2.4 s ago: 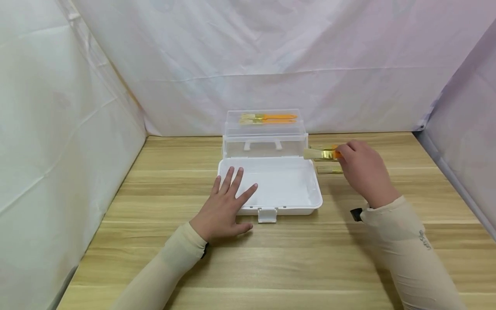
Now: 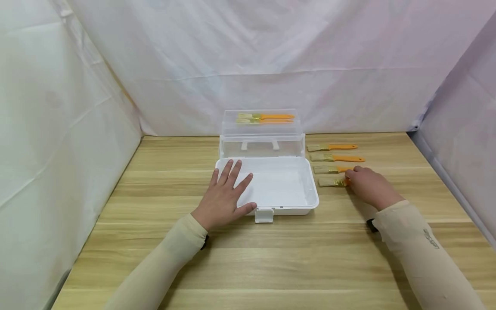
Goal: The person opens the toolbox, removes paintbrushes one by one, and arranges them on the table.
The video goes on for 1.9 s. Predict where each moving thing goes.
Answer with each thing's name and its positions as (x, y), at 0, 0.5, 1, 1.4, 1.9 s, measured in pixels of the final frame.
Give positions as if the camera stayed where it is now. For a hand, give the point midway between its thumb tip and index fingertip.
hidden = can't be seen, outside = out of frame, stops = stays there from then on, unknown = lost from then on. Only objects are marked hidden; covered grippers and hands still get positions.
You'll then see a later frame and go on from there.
left hand: (254, 190) (246, 188) (234, 199) (232, 195) (236, 194)
right hand: (350, 183) (351, 177) (343, 174) (333, 160) (308, 142)

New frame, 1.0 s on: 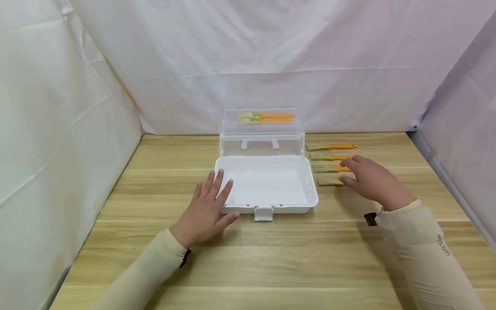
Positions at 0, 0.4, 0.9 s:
right hand: (342, 173) (333, 159) (308, 141)

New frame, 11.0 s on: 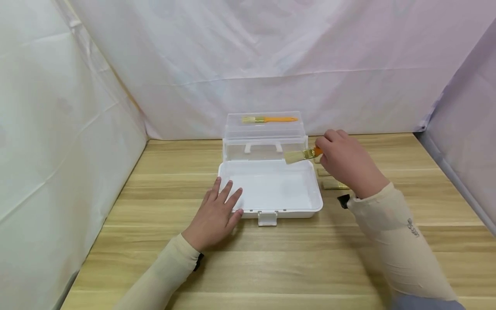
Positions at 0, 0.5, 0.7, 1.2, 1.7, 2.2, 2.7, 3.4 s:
orange-handled paintbrush: (316, 152) (342, 166) (349, 172) (357, 187) (355, 197) stops
right hand: (325, 153) (349, 168) (355, 174) (365, 190) (359, 199) (359, 196) (359, 182) (306, 125)

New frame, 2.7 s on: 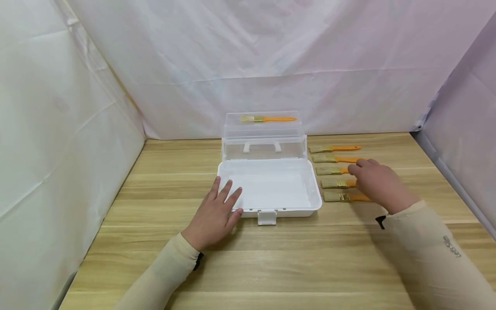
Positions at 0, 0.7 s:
right hand: (358, 181) (305, 125)

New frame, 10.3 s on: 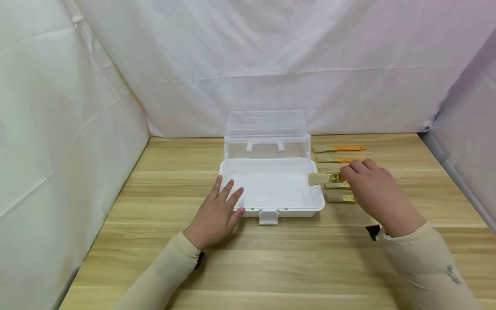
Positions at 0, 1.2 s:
orange-handled paintbrush: (343, 177) (361, 214)
right hand: (352, 183) (367, 215)

